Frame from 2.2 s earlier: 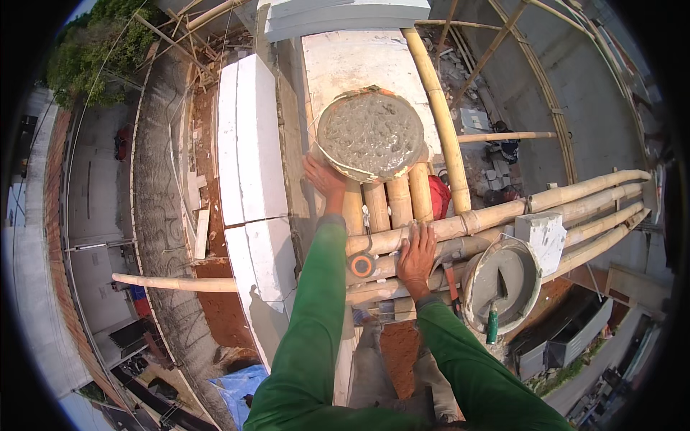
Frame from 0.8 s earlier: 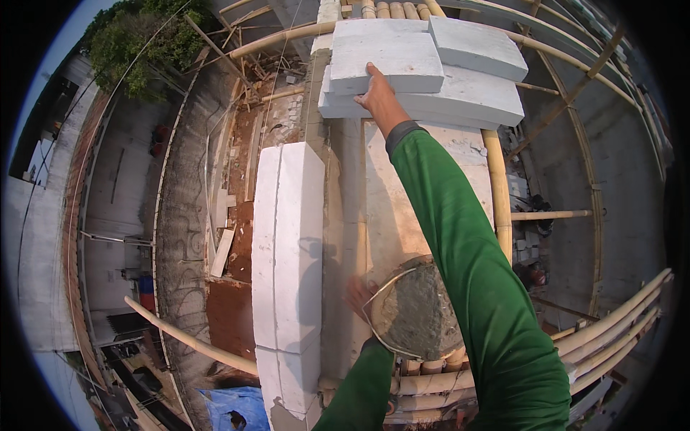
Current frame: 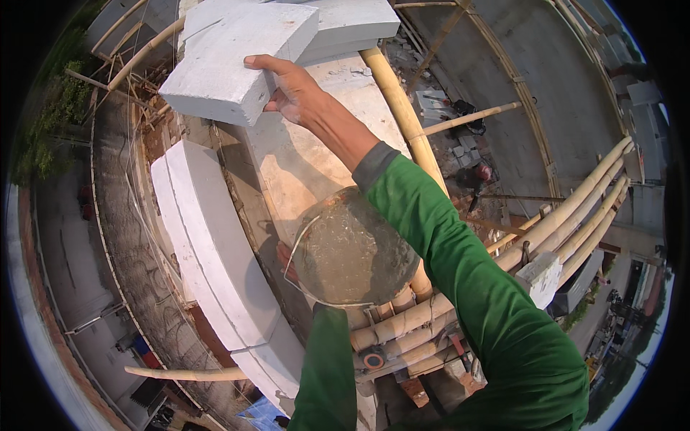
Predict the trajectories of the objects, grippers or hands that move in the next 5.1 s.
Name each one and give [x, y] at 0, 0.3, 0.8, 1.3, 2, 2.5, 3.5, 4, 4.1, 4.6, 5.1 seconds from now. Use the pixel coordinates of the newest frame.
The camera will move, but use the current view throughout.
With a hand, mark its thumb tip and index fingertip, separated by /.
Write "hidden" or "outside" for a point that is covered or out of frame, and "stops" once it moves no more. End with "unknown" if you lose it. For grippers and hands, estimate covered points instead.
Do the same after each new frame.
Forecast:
white concrete block: [239, 62] [291, 130] [427, 333] [411, 420] [402, 426] outside outside outside outside outside outside
left hand: [316, 247]/[291, 242] [314, 234]/[287, 237] [319, 268]/[296, 260] [364, 418]/[377, 408] outside outside outside outside outside outside outside
right hand: [246, 60]/[248, 61] [328, 189]/[316, 143] outside/[481, 395] outside outside outside/[356, 426] [448, 395]/[447, 384] [434, 412]/[436, 397] outside/[409, 430] outside outside

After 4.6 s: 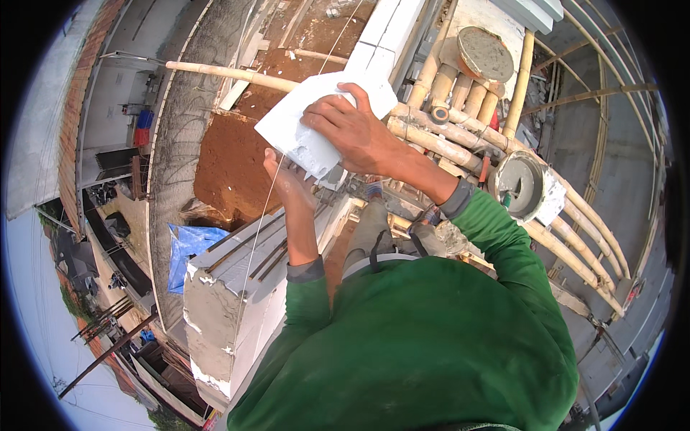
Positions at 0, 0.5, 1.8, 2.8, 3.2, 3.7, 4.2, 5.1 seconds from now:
white concrete block: [318, 121] [293, 126] [324, 156] [334, 158] [338, 154] [344, 154] [345, 158] [333, 158]
left hand: [278, 147]/[285, 142] [308, 152]/[267, 131] [345, 155]/[312, 142] [325, 208]/[300, 188] [326, 204]/[302, 186] [328, 202]/[303, 184] [328, 204]/[302, 185] [336, 199]/[293, 184]
right hand: [342, 142]/[312, 120] [315, 122]/[284, 85] [439, 217]/[446, 208] [362, 139]/[363, 117] [358, 135]/[360, 115] [361, 134]/[364, 114] [362, 137]/[366, 116] [446, 186]/[459, 181]

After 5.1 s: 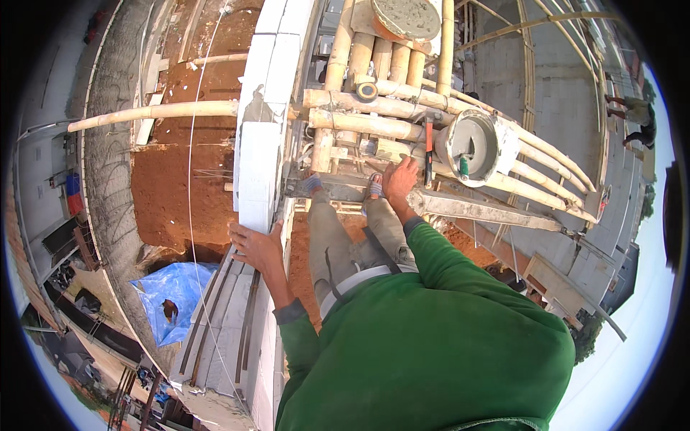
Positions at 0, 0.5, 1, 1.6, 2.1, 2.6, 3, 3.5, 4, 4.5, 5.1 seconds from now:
white concrete block: [260, 176] [256, 171] [258, 168] [266, 168] [266, 168] [268, 160] [272, 155] [273, 155] [276, 159] stops
hammer with orange and black handle: [429, 147] [428, 142] [395, 156] [367, 189] [379, 186] [368, 175] [308, 177] [293, 169] [287, 180] [287, 189] [277, 194]
left hand: [279, 224]/[228, 226] [250, 200]/[221, 199] [263, 218]/[239, 214] [306, 223]/[288, 226] [310, 240]/[301, 239] [288, 205]/[262, 197] [277, 200]/[251, 189] [279, 200]/[253, 189] stops
right hand: [392, 165]/[404, 156] [419, 163]/[429, 160] [396, 178]/[394, 180] [380, 202]/[387, 208] [389, 201]/[394, 205] [386, 198]/[387, 202] [336, 177]/[346, 187] [315, 173]/[329, 173] [312, 181]/[326, 175] [307, 189]/[323, 184] [307, 194]/[322, 188]

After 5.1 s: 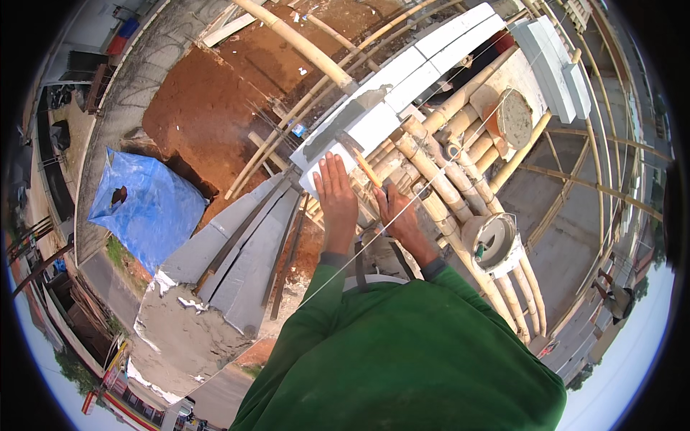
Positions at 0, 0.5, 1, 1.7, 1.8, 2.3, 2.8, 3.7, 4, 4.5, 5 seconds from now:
white concrete block: [350, 148] [350, 151] [351, 150] [350, 142] [349, 142] [350, 141] [353, 141] [335, 148] [335, 152] [331, 154] [330, 156]
hammer with orange and black handle: [370, 175] [374, 179] [377, 185] [373, 181] [372, 181] [361, 183] [418, 202] [445, 203] [446, 199] hidden hidden
left hand: [346, 180]/[335, 159] [340, 185]/[335, 159] [340, 184]/[335, 159] [325, 167]/[313, 149] [327, 167]/[313, 149] [328, 170]/[314, 151] [327, 171]/[313, 150] [326, 185]/[317, 191] [330, 183]/[313, 185] [323, 184]/[307, 187] [322, 184]/[307, 191]
right hand: [376, 192]/[387, 196] [379, 196]/[390, 201] [380, 202]/[390, 207] [373, 201]/[385, 205] [373, 202]/[385, 208] [365, 204]/[377, 210] [415, 223]/[424, 226] [434, 220]/[444, 220] [424, 197]/[436, 193] [382, 138]/[380, 108] [372, 136]/[373, 110]

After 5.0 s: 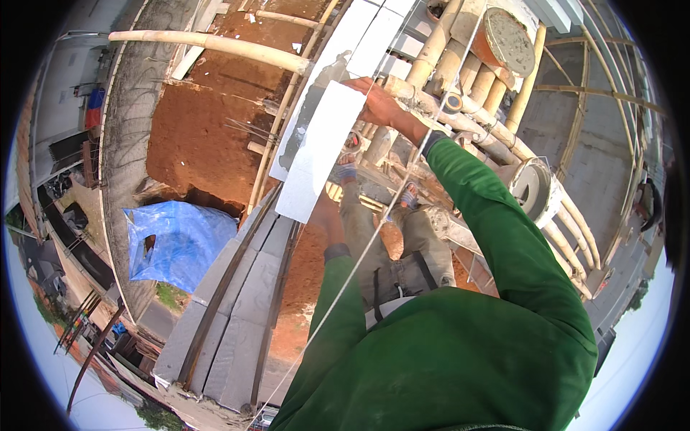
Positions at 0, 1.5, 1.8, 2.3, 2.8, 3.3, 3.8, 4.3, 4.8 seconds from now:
white concrete block: [320, 150] [317, 151] [316, 152] [319, 144] [323, 141] [326, 133] [333, 132] [328, 134] [329, 136]
left hand: [320, 185]/[308, 196] [326, 183]/[307, 191] [322, 187]/[310, 192] [320, 186]/[315, 199] [343, 197]/[302, 184] [327, 183]/[293, 151] [325, 184]/[294, 147] [328, 181]/[292, 149] [330, 180]/[292, 148]
right hand: [351, 115]/[340, 87] [356, 107]/[347, 87] [372, 107]/[358, 86] [372, 104]/[359, 89] [372, 102]/[365, 95] [372, 104]/[364, 94] [376, 105]/[368, 99] [377, 102]/[360, 92] [374, 103]/[364, 95]

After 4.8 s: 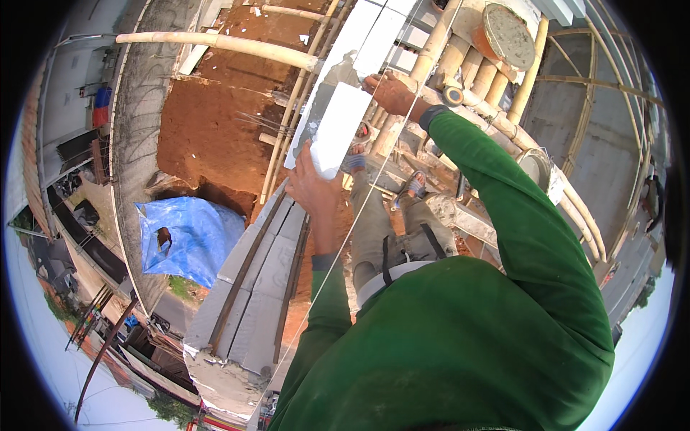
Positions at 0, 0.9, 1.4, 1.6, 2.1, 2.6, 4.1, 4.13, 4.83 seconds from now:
white concrete block: [339, 129] [339, 133] [338, 132] [327, 137] [319, 138] [318, 139] [327, 130] [327, 129] [334, 128]
hammer with orange and black handle: [461, 185] [461, 185] [461, 185] [461, 185] [461, 185] [461, 185] [464, 160] stops
left hand: [340, 170]/[305, 141] [319, 157]/[308, 144] [317, 159]/[307, 146] [315, 158]/[305, 146] [307, 156]/[296, 143] [306, 157]/[297, 143] [316, 149]/[293, 147] [316, 149]/[292, 146] [340, 183]/[326, 182]
right hand: [380, 97]/[370, 90] [384, 100]/[378, 97] [385, 101]/[367, 86] [382, 104]/[367, 89] [398, 166]/[402, 158] [322, 173]/[323, 166] [459, 160]/[467, 154] stops

